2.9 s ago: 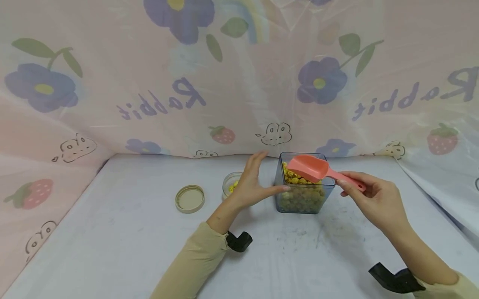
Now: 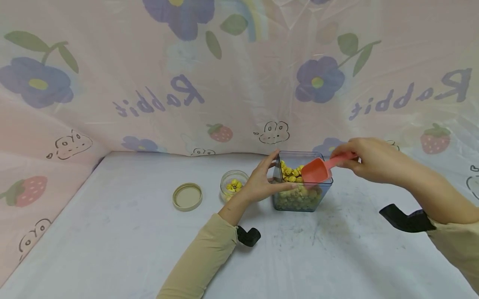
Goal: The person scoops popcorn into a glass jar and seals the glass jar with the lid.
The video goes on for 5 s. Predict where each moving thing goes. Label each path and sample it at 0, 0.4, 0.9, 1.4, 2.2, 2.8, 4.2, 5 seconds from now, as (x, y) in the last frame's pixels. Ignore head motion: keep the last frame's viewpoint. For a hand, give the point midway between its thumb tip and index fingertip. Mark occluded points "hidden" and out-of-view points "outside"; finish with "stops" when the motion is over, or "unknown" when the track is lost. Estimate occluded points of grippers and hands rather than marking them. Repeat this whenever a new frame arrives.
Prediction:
pink plastic scoop: (322, 169) (319, 170) (314, 175) (314, 177) (310, 176) (311, 173) (318, 164) (318, 163)
scoopful of yellow popcorn: hidden hidden hidden hidden (292, 176) (292, 175) (300, 161) (300, 161)
right hand: (339, 164) (336, 164) (331, 168) (333, 173) (328, 174) (329, 172) (339, 166) (340, 166)

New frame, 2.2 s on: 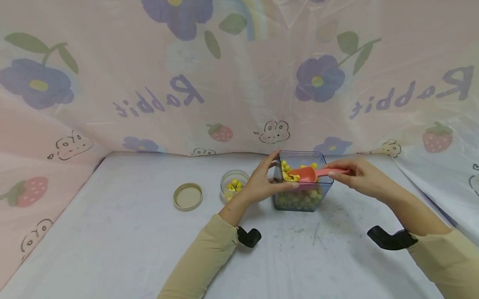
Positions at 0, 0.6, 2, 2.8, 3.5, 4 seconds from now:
pink plastic scoop: (311, 175) (311, 172) (318, 163) (318, 163) (313, 162) (309, 164)
scoopful of yellow popcorn: (292, 176) (292, 175) (300, 161) (300, 160) (295, 160) (290, 161)
right hand: (329, 174) (329, 172) (339, 165) (340, 165) (335, 166) (331, 167)

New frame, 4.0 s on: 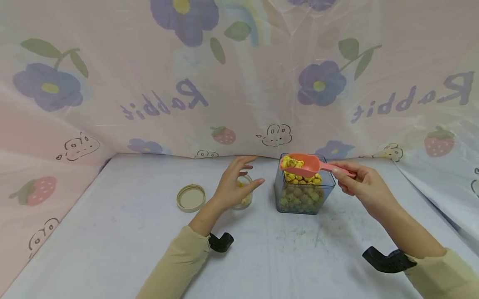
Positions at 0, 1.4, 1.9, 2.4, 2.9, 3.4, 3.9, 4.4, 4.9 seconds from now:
pink plastic scoop: (311, 166) (283, 176) (274, 180) (268, 184) (265, 188) (265, 189) (264, 188) (264, 186) (263, 185)
scoopful of yellow popcorn: (292, 163) (267, 171) (258, 174) (254, 179) (251, 183) stops
left hand: (263, 169) (240, 177) (240, 183) stops
right hand: (332, 169) (307, 183) (297, 185) (288, 193) (283, 198) (281, 199) (280, 198) (278, 193) (277, 190)

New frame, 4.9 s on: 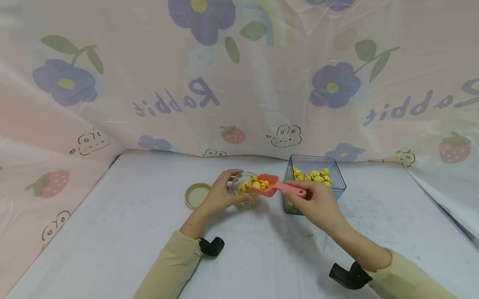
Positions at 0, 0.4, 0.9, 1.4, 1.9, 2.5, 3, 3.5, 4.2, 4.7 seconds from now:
pink plastic scoop: (272, 185) (273, 185) (273, 188) (274, 191) (276, 187) (287, 178) (299, 175) (310, 171) (324, 171) (328, 172)
left hand: (249, 185) (249, 185) (249, 185) (249, 185) (250, 185) (255, 183) (264, 174) (274, 172) (287, 172) (295, 173)
right hand: (287, 191) (287, 188) (290, 198) (292, 203) (296, 198) (312, 192) (326, 186) (336, 183) (350, 182) (354, 179)

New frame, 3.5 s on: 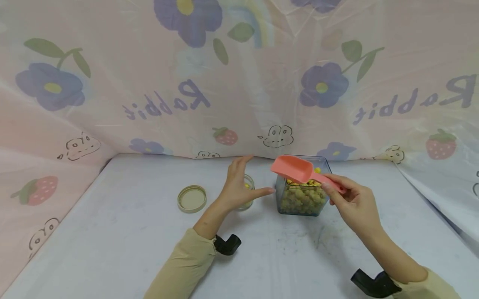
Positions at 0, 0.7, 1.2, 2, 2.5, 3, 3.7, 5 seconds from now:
pink plastic scoop: (301, 171) (315, 170) (319, 171) (328, 171) (330, 169) (330, 167) (323, 170) (314, 177)
left hand: (266, 173) (278, 172) (286, 173) (295, 171) stops
right hand: (327, 182) (340, 181) (344, 178) (350, 174) (351, 170) (347, 166) (340, 167) (328, 173)

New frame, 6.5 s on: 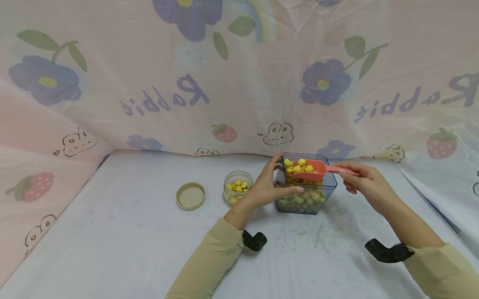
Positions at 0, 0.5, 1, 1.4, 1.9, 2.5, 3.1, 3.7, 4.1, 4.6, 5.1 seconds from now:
pink plastic scoop: (317, 169) (323, 168) (324, 168) (323, 169) (319, 170) (312, 172) (299, 176) (287, 179) (280, 181) (272, 186) (267, 189)
scoopful of yellow popcorn: (302, 167) (310, 164) (311, 164) (310, 164) (306, 166) (298, 167) (286, 171) (275, 173) (268, 175) (260, 180) (257, 184)
left hand: (295, 168) (295, 168) (295, 169) (295, 169) (292, 171) (282, 175) (264, 177) (248, 181) (243, 182) (241, 186) (240, 186)
right hand: (337, 169) (346, 171) (348, 171) (347, 171) (344, 172) (337, 176) (325, 180) (311, 185) (302, 186) (294, 192) (285, 196)

